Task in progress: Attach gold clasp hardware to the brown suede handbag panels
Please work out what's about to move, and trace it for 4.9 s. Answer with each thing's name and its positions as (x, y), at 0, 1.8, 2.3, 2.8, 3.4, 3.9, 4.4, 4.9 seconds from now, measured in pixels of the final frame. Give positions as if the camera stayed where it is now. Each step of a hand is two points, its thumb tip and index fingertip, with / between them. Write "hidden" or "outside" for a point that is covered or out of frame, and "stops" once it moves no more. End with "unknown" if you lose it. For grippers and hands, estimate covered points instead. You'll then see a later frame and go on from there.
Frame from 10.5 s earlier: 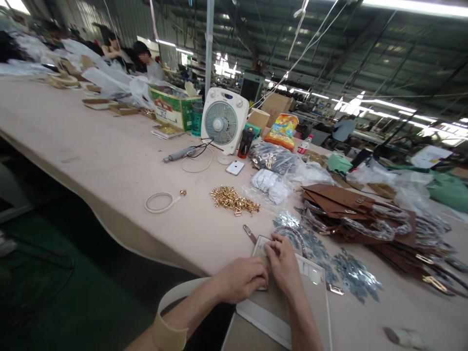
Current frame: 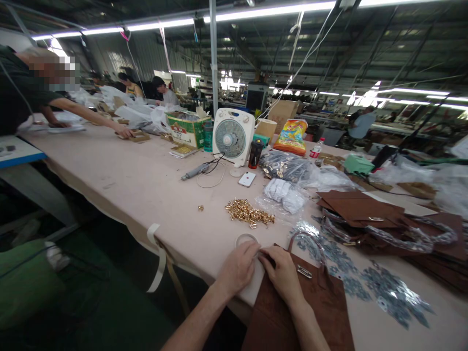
small gold clasp: (201, 208) (201, 208) (201, 208) (233, 223) (286, 249) stops
thin roll of white tape: (246, 244) hidden hidden (178, 212) stops
left hand: (251, 260)/(262, 246) (188, 215)/(193, 215) (195, 211)/(193, 199) (206, 209)/(209, 208) (284, 246)/(286, 244) (286, 250)/(288, 247) (284, 253)/(285, 244) (284, 253)/(285, 244)

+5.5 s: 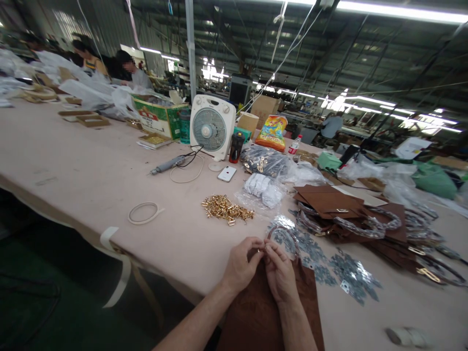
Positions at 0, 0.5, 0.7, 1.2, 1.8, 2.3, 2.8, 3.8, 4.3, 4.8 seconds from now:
small gold clasp: (262, 250) (265, 247) (264, 246) (263, 249) (263, 250) (269, 253) (264, 245) (260, 250) (263, 252) (269, 257)
left hand: (262, 253)/(264, 244) (262, 250)/(260, 240) (262, 250)/(259, 237) (264, 256)/(260, 240) (265, 256)/(260, 246) (269, 260)/(270, 247) (260, 246)/(263, 241) (262, 250)/(263, 245) (266, 257)/(268, 249) (268, 260)/(272, 253)
right hand: (268, 248)/(267, 242) (273, 247)/(269, 240) (267, 248)/(262, 240) (264, 251)/(258, 243) (266, 249)/(262, 245) (275, 248)/(266, 248) (267, 249)/(266, 242) (267, 255)/(264, 255) (270, 253)/(264, 250) (274, 252)/(270, 257)

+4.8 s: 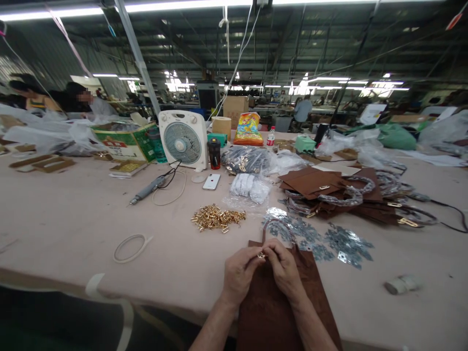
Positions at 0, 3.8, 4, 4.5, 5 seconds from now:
brown suede handbag panel: (282, 302) (282, 302) (281, 315) stops
small gold clasp: (262, 255) (306, 251) (306, 254) (298, 250) (296, 253)
left hand: (262, 259)/(264, 251) (269, 262)/(263, 240) (279, 277)/(272, 257) (277, 263)/(273, 256) (279, 267)/(270, 250)
right hand: (266, 249)/(264, 255) (312, 251)/(310, 250) (313, 252)/(310, 250) (304, 252)/(301, 248) (299, 252)/(295, 251)

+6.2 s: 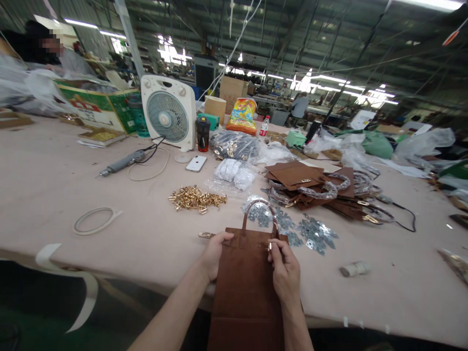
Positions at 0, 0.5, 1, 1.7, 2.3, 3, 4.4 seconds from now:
brown suede handbag panel: (249, 291) hidden hidden (249, 289) (250, 288) (250, 289) (254, 257)
small gold clasp: (269, 246) (265, 245) (263, 244) (262, 245) (260, 245) (263, 244) (259, 247)
right hand: (273, 244)/(267, 243) (270, 243)/(264, 241) (270, 249)/(263, 239) (266, 252)/(261, 236) (266, 253)/(258, 242) (265, 253)/(256, 239) (265, 262)/(255, 248)

